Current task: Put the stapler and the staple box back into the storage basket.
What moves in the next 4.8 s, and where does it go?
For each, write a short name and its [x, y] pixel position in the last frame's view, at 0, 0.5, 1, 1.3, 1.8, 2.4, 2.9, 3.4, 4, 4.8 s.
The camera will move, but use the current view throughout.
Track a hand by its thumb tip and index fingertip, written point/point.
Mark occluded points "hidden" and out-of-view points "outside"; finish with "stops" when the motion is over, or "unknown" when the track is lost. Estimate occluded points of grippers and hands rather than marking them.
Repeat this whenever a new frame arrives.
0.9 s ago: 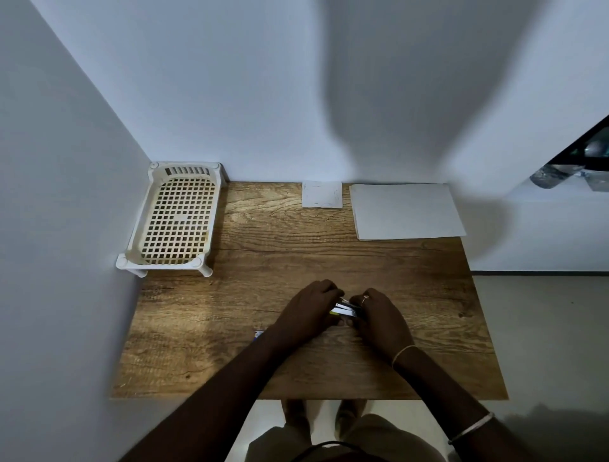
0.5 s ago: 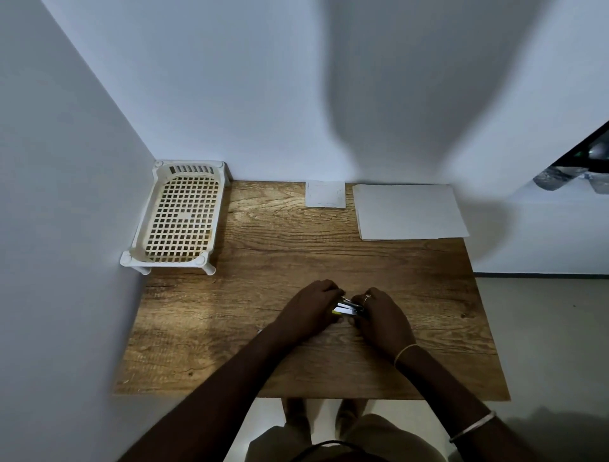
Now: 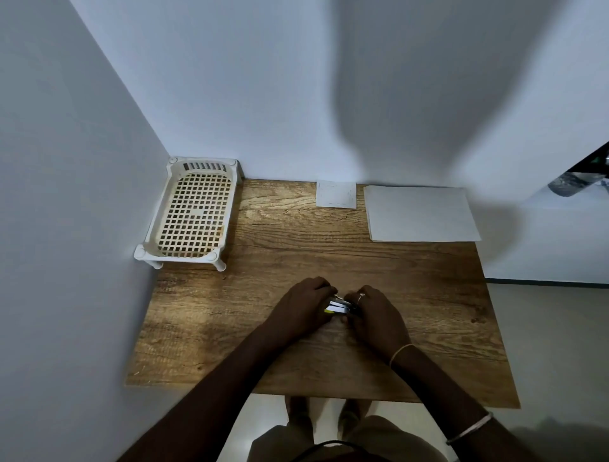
silver and yellow stapler: [339, 306] [270, 334] [269, 345] [277, 343] [271, 349] [272, 342] [219, 231] [190, 201] [190, 204] [194, 181]
small blue staple box: [268, 348] [268, 348] [268, 348] [268, 348] hidden hidden hidden [192, 210] [193, 214] [197, 212]
left hand: [334, 310]/[335, 287] [266, 350]/[260, 321] [273, 361]/[261, 338] [266, 362]/[270, 328] [273, 365]/[263, 339] [271, 353]/[273, 332] [214, 247]/[216, 229] [185, 213]/[189, 200] [186, 218]/[190, 205] [192, 190]/[199, 177]
right hand: [346, 313]/[344, 298] [282, 332]/[272, 320] [280, 340]/[271, 334] [285, 347]/[281, 335] [282, 334]/[273, 334] [283, 337]/[279, 332] [227, 236]/[231, 227] [200, 207]/[202, 197] [195, 210]/[203, 202] [208, 177]/[207, 176]

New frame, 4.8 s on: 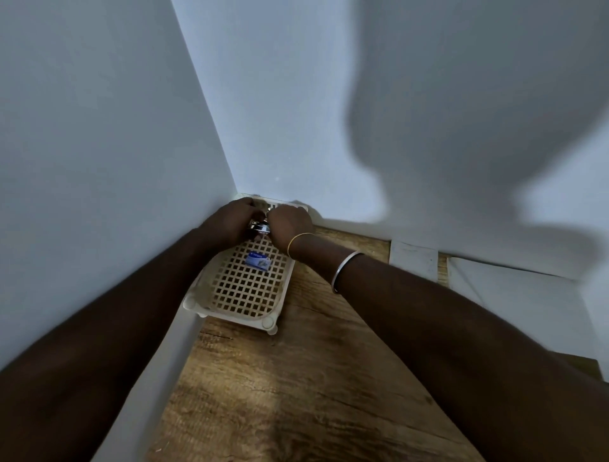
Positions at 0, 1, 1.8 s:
left hand: [257, 236]/[266, 222] [251, 235]/[266, 213] [246, 262]/[257, 244]
right hand: [276, 223]/[274, 221] [277, 229]/[277, 223] [264, 265]/[271, 255]

